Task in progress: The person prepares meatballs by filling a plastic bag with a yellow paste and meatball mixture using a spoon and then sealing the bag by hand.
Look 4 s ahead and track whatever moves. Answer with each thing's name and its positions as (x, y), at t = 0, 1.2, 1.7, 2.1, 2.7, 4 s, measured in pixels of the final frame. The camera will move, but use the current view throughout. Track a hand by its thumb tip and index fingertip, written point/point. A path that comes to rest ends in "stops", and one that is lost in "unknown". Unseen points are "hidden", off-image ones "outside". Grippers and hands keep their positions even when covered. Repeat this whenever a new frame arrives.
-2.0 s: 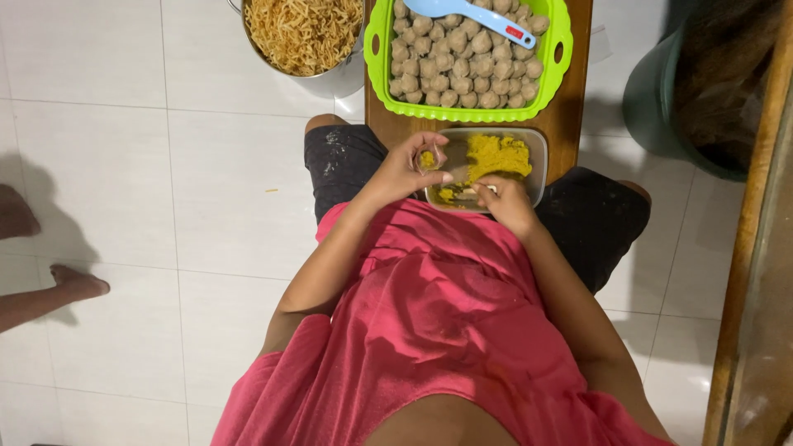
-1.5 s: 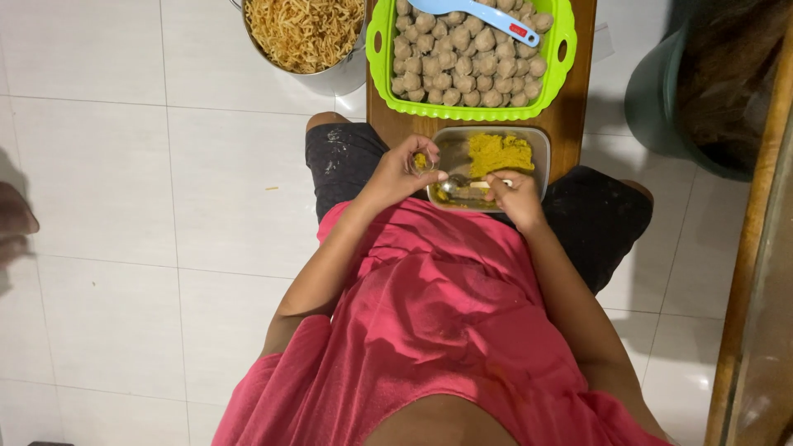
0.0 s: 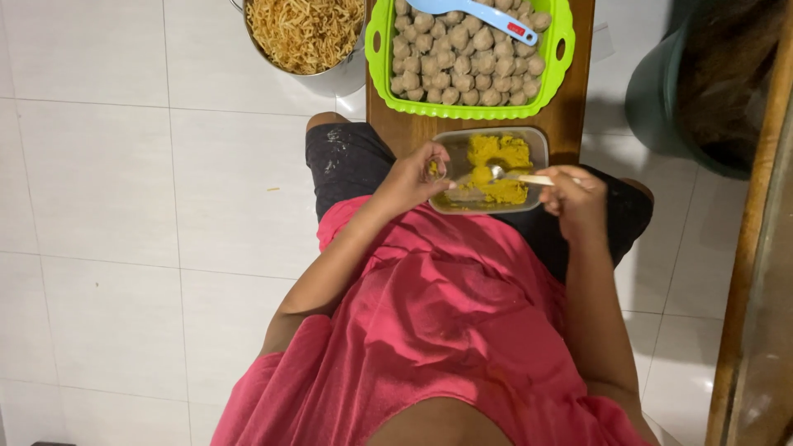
metal spoon with cream handle: (525, 178) (511, 192) (579, 172) (567, 170) (506, 167) (504, 183)
small clear plastic bag with yellow paste: (435, 168) (477, 181) (455, 186) (439, 184) (422, 162) (408, 169)
left hand: (451, 187)/(447, 159) (485, 198)/(485, 165) (469, 174)/(473, 161) (454, 176)/(461, 153) (440, 179)/(437, 148) (405, 146)/(429, 138)
right hand: (552, 171)/(543, 170) (519, 184)/(512, 194) (608, 175)/(590, 174) (575, 185)/(574, 172) (504, 180)/(507, 171) (508, 192)/(504, 187)

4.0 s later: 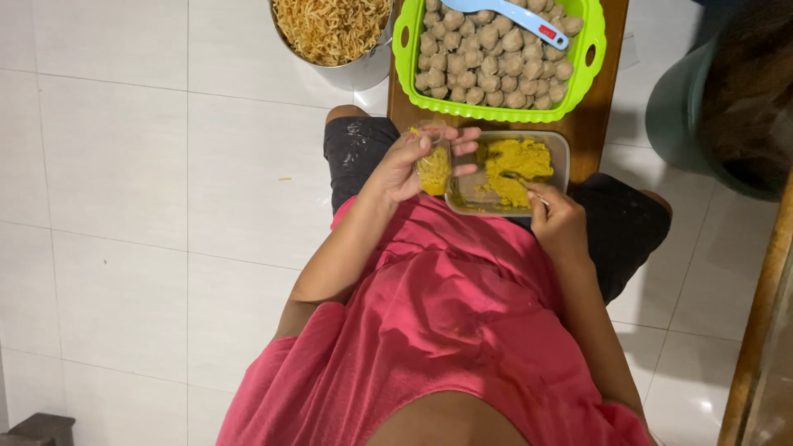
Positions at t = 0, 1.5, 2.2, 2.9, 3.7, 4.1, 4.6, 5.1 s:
metal spoon with cream handle: (525, 183) (510, 186) (507, 186) (490, 197) (526, 184) (578, 188) (545, 194) (557, 197)
small clear plastic bag with yellow paste: (432, 162) (437, 154) (442, 153) (442, 149) (451, 156) (480, 160) (511, 183) (513, 182)
left hand: (431, 139)/(456, 132) (461, 156)/(456, 136) (465, 156)/(460, 135) (468, 152)/(463, 131) (473, 167)/(472, 145) (493, 170)/(491, 148) (511, 196)/(525, 167) (518, 193)/(526, 165)
right hand: (528, 193)/(525, 187) (513, 199)/(512, 191) (511, 200)/(509, 192) (494, 198)/(493, 194) (549, 186)/(543, 180) (606, 194)/(598, 182) (551, 188)/(542, 184) (544, 189)/(548, 192)

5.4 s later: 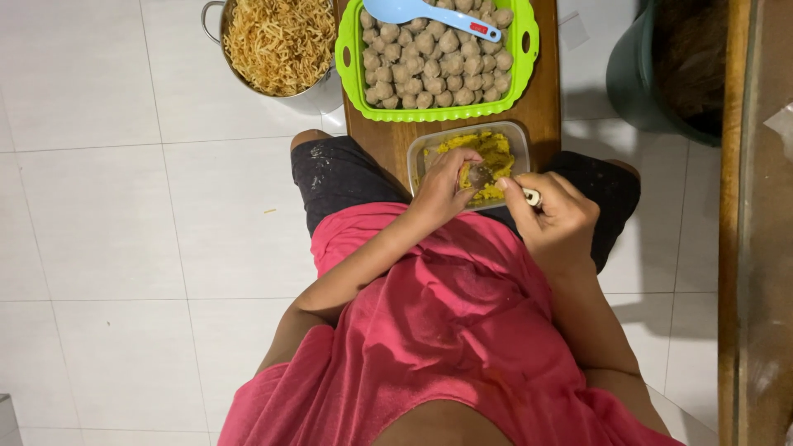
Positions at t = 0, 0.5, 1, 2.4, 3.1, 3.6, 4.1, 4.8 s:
metal spoon with cream handle: (508, 187) (495, 183) (520, 174) hidden (520, 206) stops
small clear plastic bag with yellow paste: (473, 177) (475, 179) (422, 149) (455, 197) (449, 205) (446, 206) (449, 195) (466, 185)
left hand: (476, 187)/(479, 157) (483, 190)/(486, 159) (441, 154)/(422, 132) (471, 176)/(476, 166) (460, 181)/(466, 182) (456, 186)/(463, 188) (458, 181)/(462, 174) (474, 169)/(473, 166)
right hand: (504, 178)/(509, 188) (493, 173)/(497, 181) (536, 181)/(535, 172) (476, 189)/(480, 172) (482, 192)/(474, 188) (488, 188)/(484, 166) (478, 194)/(486, 190) (492, 179)/(491, 176)

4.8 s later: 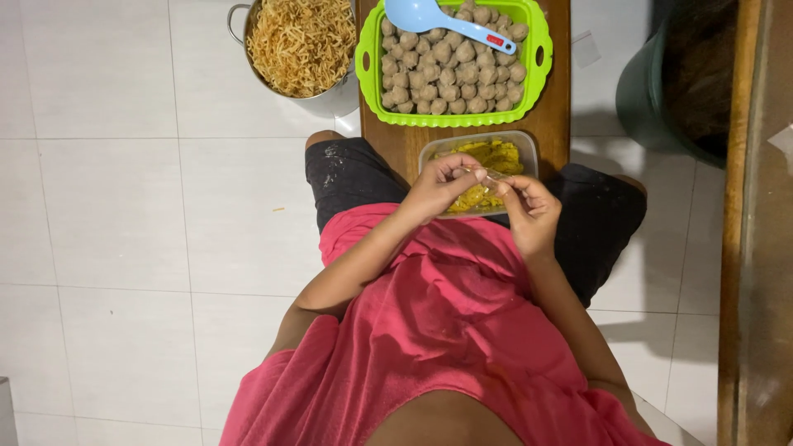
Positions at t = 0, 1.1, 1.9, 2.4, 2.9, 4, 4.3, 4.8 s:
small clear plastic bag with yellow paste: (475, 190) (491, 193) (498, 195) stops
left hand: (484, 174)/(483, 171) (501, 177)/(502, 175) (507, 183)/(508, 173) (503, 183)/(505, 175) (507, 188)/(509, 183) (505, 179)/(508, 176) stops
right hand: (500, 186)/(499, 183) (506, 186)/(509, 184) (516, 187)/(518, 186) (511, 191)/(516, 187) (513, 191)/(515, 191) (509, 187)/(511, 185) stops

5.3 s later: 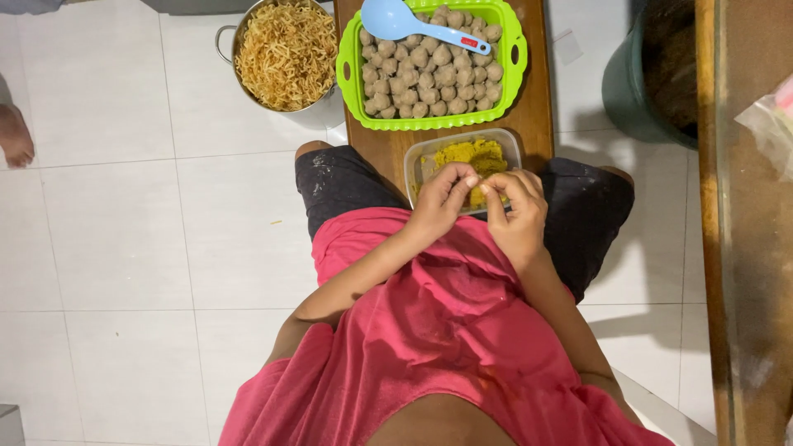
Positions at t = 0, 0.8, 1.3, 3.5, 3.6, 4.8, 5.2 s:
small clear plastic bag with yellow paste: (478, 195) (484, 201) (480, 195) outside outside hidden hidden
left hand: (473, 177)/(477, 178) (489, 179)/(494, 168) (482, 176)/(483, 177) (444, 165)/(447, 150) (444, 164)/(447, 149) (478, 202)/(474, 194) (473, 201)/(477, 197)
right hand: (486, 181)/(486, 185) (514, 178)/(512, 178) (486, 192)/(493, 177) outside (717, 6)/outside (480, 211)/(485, 168) (476, 210)/(483, 170)

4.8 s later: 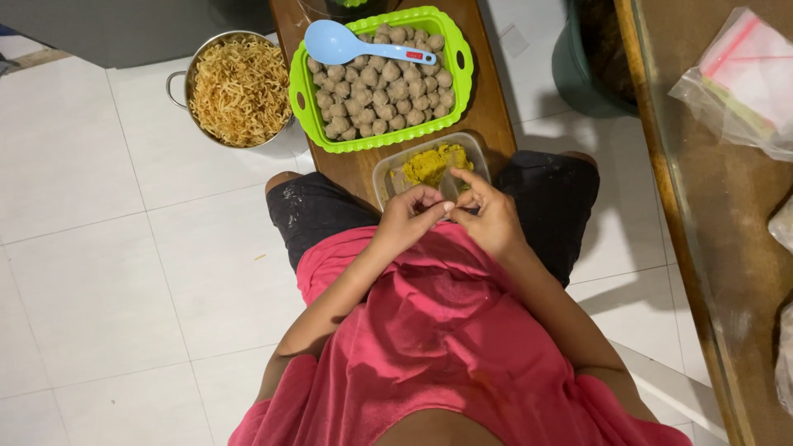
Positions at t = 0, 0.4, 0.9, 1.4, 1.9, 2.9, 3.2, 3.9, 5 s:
small empty clear plastic bag: (449, 190) (448, 192) (437, 193) (417, 193) (413, 190) (433, 194) (439, 203) (452, 191) (453, 210)
left hand: (448, 205)/(443, 199) (443, 206)/(447, 201) (432, 210)/(433, 214) (423, 208)/(431, 209) (423, 209)/(422, 212) (439, 208)/(434, 211) (446, 219)/(438, 203) (455, 192)/(453, 167) (462, 226)/(463, 196)
right hand: (451, 214)/(448, 172) (448, 213)/(447, 173) (442, 215)/(439, 186) (434, 209)/(428, 179) (432, 206)/(422, 180) (452, 194)/(447, 190) (457, 191)/(446, 192) (447, 193)/(450, 181) (452, 214)/(455, 209)

